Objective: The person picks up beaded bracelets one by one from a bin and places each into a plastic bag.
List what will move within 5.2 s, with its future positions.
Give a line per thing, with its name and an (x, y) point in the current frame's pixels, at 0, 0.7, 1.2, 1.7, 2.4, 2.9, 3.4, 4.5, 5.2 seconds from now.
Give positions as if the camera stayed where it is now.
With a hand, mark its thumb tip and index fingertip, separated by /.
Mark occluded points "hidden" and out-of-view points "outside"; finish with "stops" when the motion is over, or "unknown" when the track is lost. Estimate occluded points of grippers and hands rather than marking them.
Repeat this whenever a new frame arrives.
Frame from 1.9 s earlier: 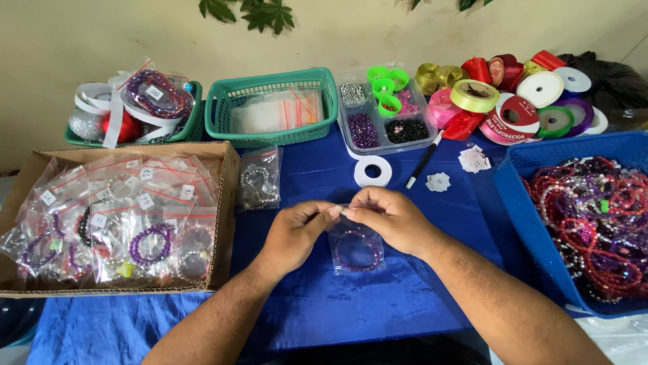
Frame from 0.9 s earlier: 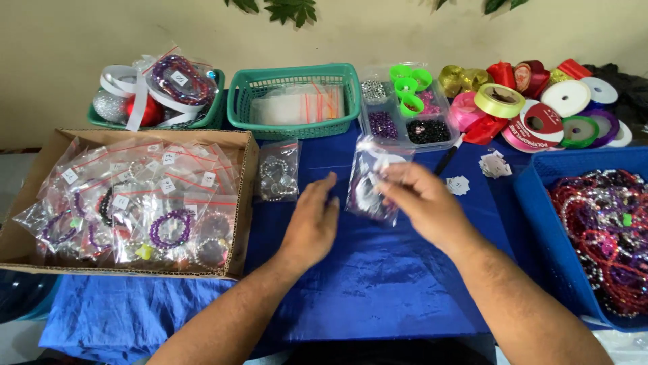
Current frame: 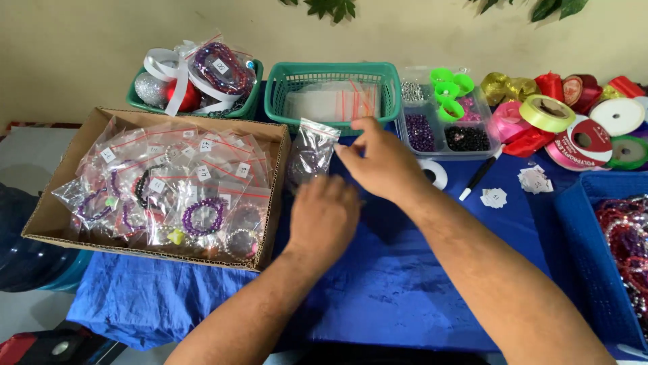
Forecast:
red beaded bracelet: hidden hidden hidden hidden hidden outside (437, 235) (395, 223) (401, 236)
left hand: (360, 211)/(354, 205) (329, 188)/(329, 164) (365, 186)/(328, 147) (391, 233)/(389, 222) (388, 231)/(388, 218) (394, 232)/(392, 220) (408, 256)/(405, 242) (388, 229)/(376, 209) (390, 232)/(382, 229)
right hand: (338, 152)/(355, 132) (412, 199)/(409, 200) (403, 204)/(404, 207) (618, 227)/(603, 204) outside outside (456, 203)/(449, 217) (394, 238)/(392, 227) (403, 236)/(399, 230)

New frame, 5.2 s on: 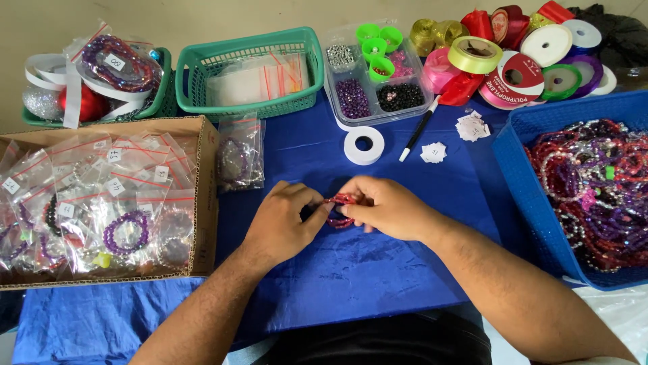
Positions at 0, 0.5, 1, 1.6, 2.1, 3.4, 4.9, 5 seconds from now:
red beaded bracelet: (340, 211) (340, 218) (340, 222) (339, 220) (337, 218) (351, 189) (334, 221) (334, 221)
clear zip bag: hidden hidden hidden hidden (301, 156) (323, 219) (332, 205) (333, 205)
left hand: (326, 210)/(319, 208) (332, 203)/(317, 184) (257, 82)/(254, 63) (264, 87)/(258, 76) (295, 139)/(293, 137) (316, 194)/(322, 175) (313, 194)/(312, 174) (314, 192)/(318, 187)
right hand: (343, 211)/(341, 205) (345, 214)/(349, 199) (344, 210)/(347, 205) (342, 207)/(345, 203) (343, 225)/(351, 203) (357, 182)/(357, 179) (351, 189)/(353, 186) (352, 188)/(353, 187)

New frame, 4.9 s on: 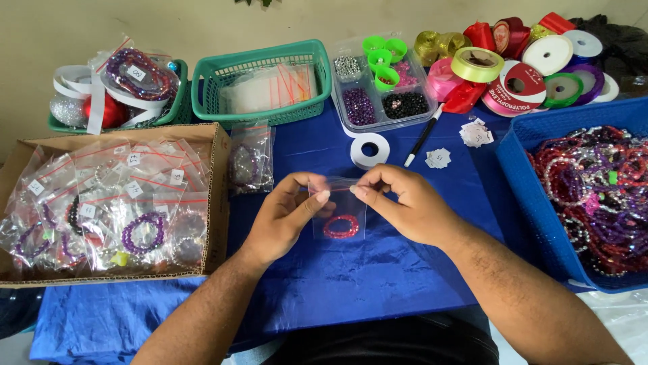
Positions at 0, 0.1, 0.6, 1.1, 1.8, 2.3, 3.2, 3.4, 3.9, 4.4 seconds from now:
red beaded bracelet: (340, 226) (341, 226) (341, 225) (355, 234) (349, 229) (338, 221) (340, 164) (285, 164) (252, 169) (241, 170)
clear zip bag: (339, 210) (340, 210) (341, 210) (355, 221) (350, 216) (340, 206) (342, 142) (283, 150) (255, 152) (246, 159)
left hand: (320, 199)/(320, 180) (321, 197)/(326, 192) (318, 193)/(322, 191) (327, 204)/(341, 194) (327, 197)/(332, 199) (316, 188)/(322, 191) (327, 199)/(321, 172) (354, 232)/(346, 190) (348, 231)/(345, 202) (346, 232)/(343, 204)
right hand: (358, 195)/(359, 192) (358, 194)/(359, 193) (362, 193)/(363, 194) (350, 200)/(348, 199) (351, 196)/(352, 196) (363, 183)/(359, 189) (349, 143)/(352, 120) (282, 146)/(291, 121) (250, 151)/(265, 106) (242, 168)/(244, 146)

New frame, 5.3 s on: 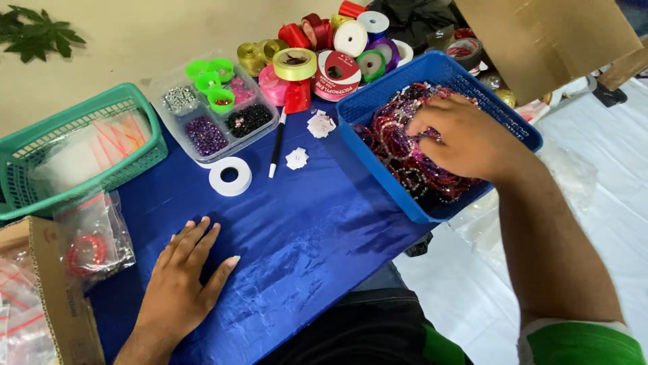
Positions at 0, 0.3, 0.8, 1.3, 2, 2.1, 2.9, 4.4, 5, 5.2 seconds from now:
purple and red beaded bracelet: hidden hidden (435, 108) (227, 240) (192, 242) (188, 247) (197, 252) (204, 261) (208, 267) (206, 267)
left hand: (232, 264)/(214, 225) (234, 264)/(215, 227) (236, 264)/(217, 229) (226, 282)/(220, 242) (199, 262)/(175, 237) (200, 263)/(174, 238) (199, 253)/(197, 239) (185, 241)/(172, 233) (103, 155)/(87, 141) (107, 157)/(92, 142)
right hand: (424, 142)/(414, 134) (423, 140)/(422, 130) (447, 77)/(446, 81) (236, 200)/(237, 207) (205, 231)/(188, 218) (206, 231)/(193, 221) (215, 259)/(205, 252) (218, 247)/(220, 236) (223, 258)/(223, 242) (222, 259)/(222, 241)

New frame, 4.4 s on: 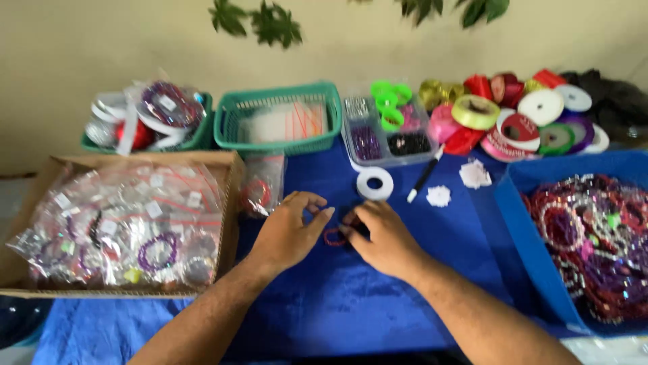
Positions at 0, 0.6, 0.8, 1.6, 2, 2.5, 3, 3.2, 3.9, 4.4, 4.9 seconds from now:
purple and red beaded bracelet: (337, 236) (338, 243) (337, 242) (346, 230) (346, 230) (346, 230) (344, 242) (355, 230) (358, 214) (344, 213) (349, 223)
clear zip bag: hidden hidden (289, 123) (327, 205) (336, 250) (326, 226) (316, 209) (320, 210) (342, 226) (336, 212) (348, 222)
left hand: (330, 213)/(321, 203) (293, 124)/(286, 110) (294, 126)/(288, 112) (323, 186)/(318, 186) (334, 219)/(336, 217) (339, 224)/(335, 214) (331, 216)/(318, 195) (330, 218)/(318, 196) (353, 250)/(344, 204) (350, 235)/(331, 194) (355, 243)/(335, 195)
right hand: (347, 231)/(352, 223) (347, 242)/(352, 229) (346, 242)/(351, 228) (363, 203)/(362, 200) (349, 221)/(348, 219) (363, 205)/(355, 200) (356, 244)/(359, 233) (357, 230)/(356, 223) (370, 210)/(364, 203) (362, 221)/(360, 199) (370, 206)/(373, 204)

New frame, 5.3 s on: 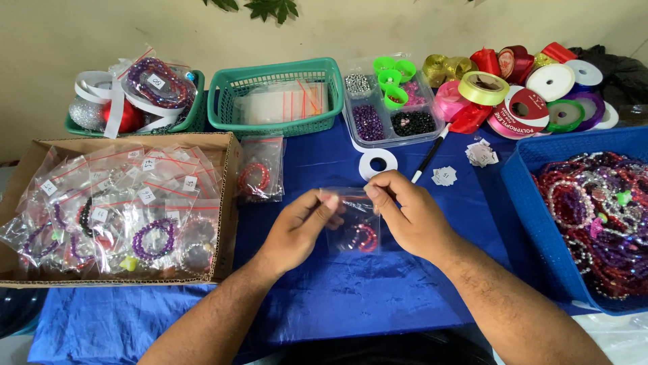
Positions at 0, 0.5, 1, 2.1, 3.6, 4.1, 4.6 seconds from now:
purple and red beaded bracelet: (357, 237) (344, 235) (348, 231) hidden (339, 221) (322, 179) (261, 183)
clear zip bag: (352, 221) (338, 216) (343, 216) (350, 227) (337, 206) (318, 157) (261, 164)
left hand: (333, 205)/(340, 203) (321, 194)/(331, 196) (324, 200)/(325, 204) (338, 217)/(348, 217) (312, 189)/(323, 189) (351, 223)/(349, 197) (360, 245)/(361, 217)
right hand: (370, 193)/(370, 191) (357, 205)/(362, 207) (363, 205)/(366, 210) (356, 219)/(358, 223) (354, 211)/(345, 190) (334, 149)/(329, 147) (262, 152)/(277, 133)

